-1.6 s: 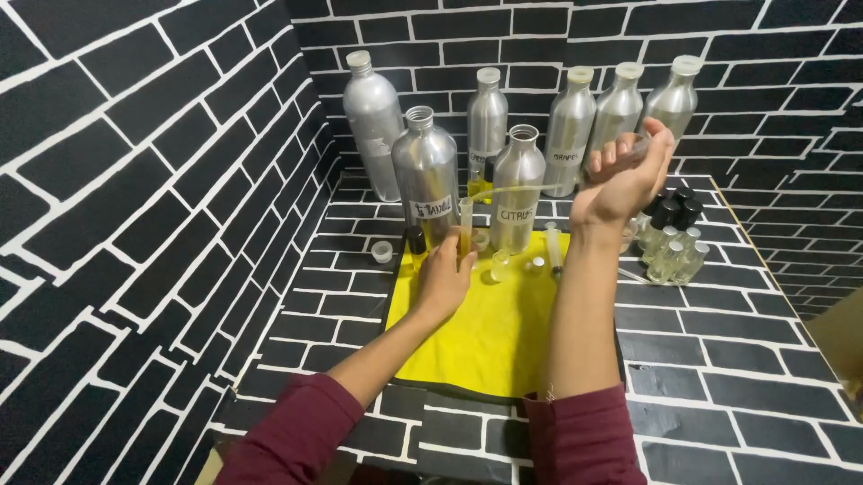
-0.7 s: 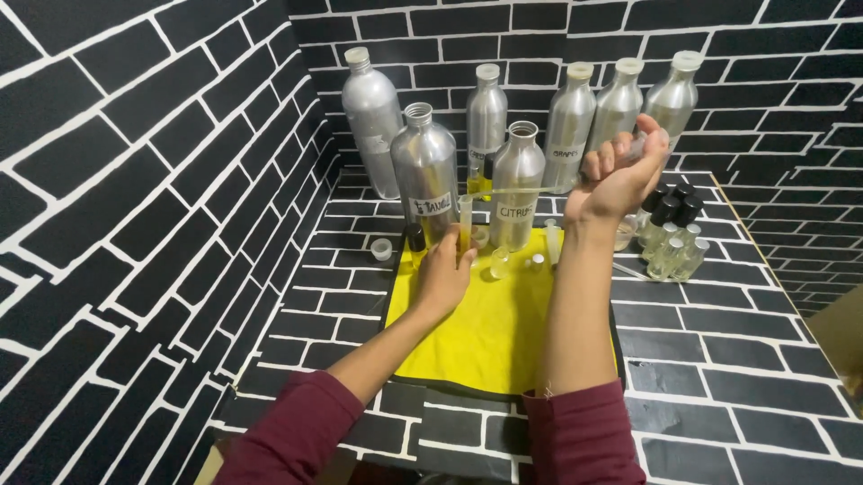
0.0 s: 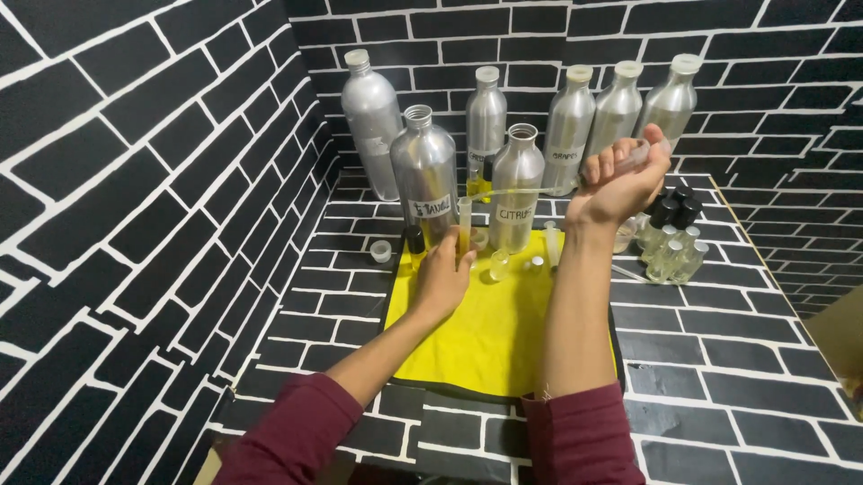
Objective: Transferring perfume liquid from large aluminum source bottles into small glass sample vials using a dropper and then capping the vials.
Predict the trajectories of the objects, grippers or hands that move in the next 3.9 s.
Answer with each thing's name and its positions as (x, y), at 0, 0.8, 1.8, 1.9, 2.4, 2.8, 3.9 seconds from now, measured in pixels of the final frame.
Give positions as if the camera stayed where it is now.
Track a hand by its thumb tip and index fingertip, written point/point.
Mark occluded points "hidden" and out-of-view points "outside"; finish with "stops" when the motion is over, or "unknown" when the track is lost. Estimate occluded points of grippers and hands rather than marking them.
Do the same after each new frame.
right hand: (661, 142)/(651, 128) (662, 135)/(648, 125) (670, 131)/(656, 107) (666, 119)/(682, 104) (656, 130)/(638, 114) (660, 132)/(639, 127) (663, 137)/(650, 116)

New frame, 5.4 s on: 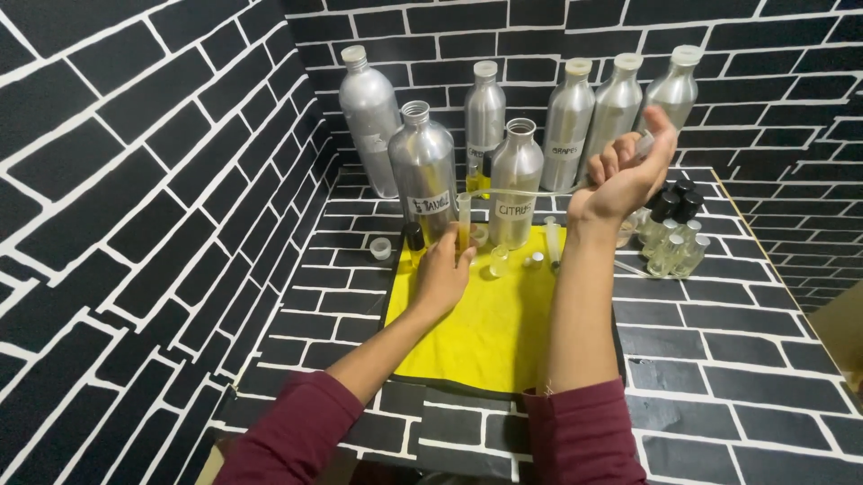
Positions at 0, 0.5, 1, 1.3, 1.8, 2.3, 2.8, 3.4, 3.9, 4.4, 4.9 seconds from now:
right hand: (671, 132)/(652, 112) (684, 148)/(643, 134) (691, 135)/(673, 102) (690, 146)/(662, 120) (706, 146)/(654, 106) (667, 134)/(647, 125) (671, 131)/(657, 128) (685, 126)/(693, 107) (665, 131)/(652, 116) (676, 124)/(659, 120) (662, 133)/(648, 115)

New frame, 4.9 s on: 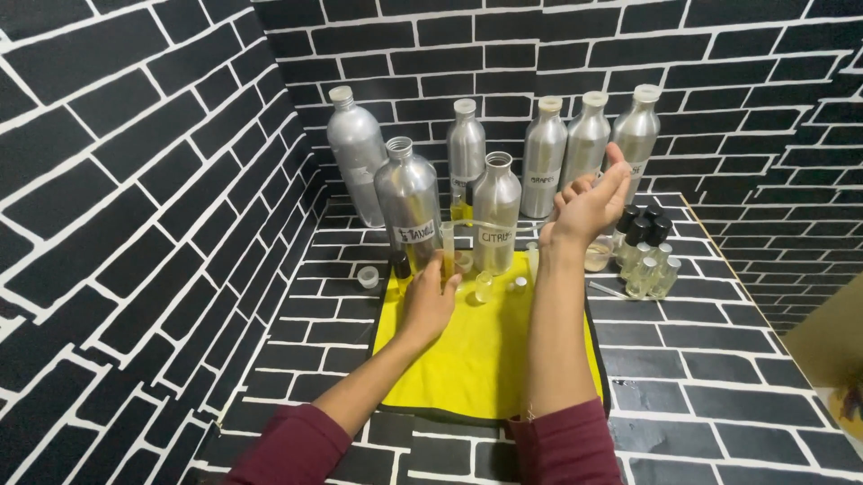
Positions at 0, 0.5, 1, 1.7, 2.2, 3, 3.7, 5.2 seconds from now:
clear plastic syringe with long tube: (584, 193) (581, 193) (585, 192) (590, 186) (578, 183) (571, 203) (547, 239) (547, 248)
left hand: (460, 279)/(442, 255) (461, 277)/(444, 255) (461, 272)/(453, 257) (459, 269)/(449, 253) (463, 272)/(454, 258) (460, 264)/(449, 253) (458, 262)/(451, 252) (452, 260)/(446, 246)
right hand: (627, 164)/(614, 147) (617, 165)/(608, 155) (634, 162)/(619, 145) (642, 160)/(630, 153) (632, 163)/(620, 166) (588, 180)/(601, 193) (541, 236)/(535, 218) (507, 294)/(504, 282)

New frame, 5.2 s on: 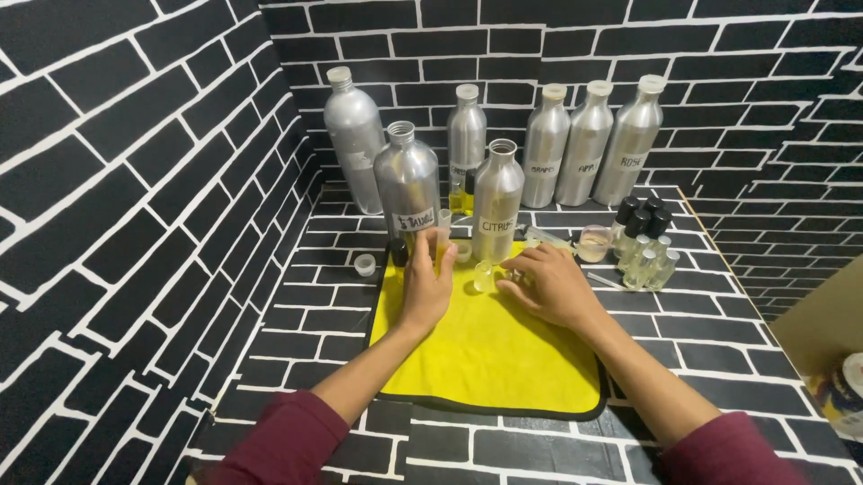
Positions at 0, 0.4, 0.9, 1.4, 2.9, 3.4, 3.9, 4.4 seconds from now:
small plastic graduated cylinder: (442, 242) (439, 241) (442, 235) (461, 245) (469, 258) stops
small clear glass vial: (483, 276) (483, 276) (489, 275) (501, 274) (508, 279) stops
left hand: (452, 248)/(446, 234) (451, 247)/(441, 234) (453, 247)/(449, 235) (462, 256)/(465, 240) (471, 265)/(490, 252) stops
right hand: (507, 283)/(503, 271) (490, 293)/(492, 277) (487, 287)/(495, 272) (498, 287)/(504, 277) (506, 290)/(511, 277) stops

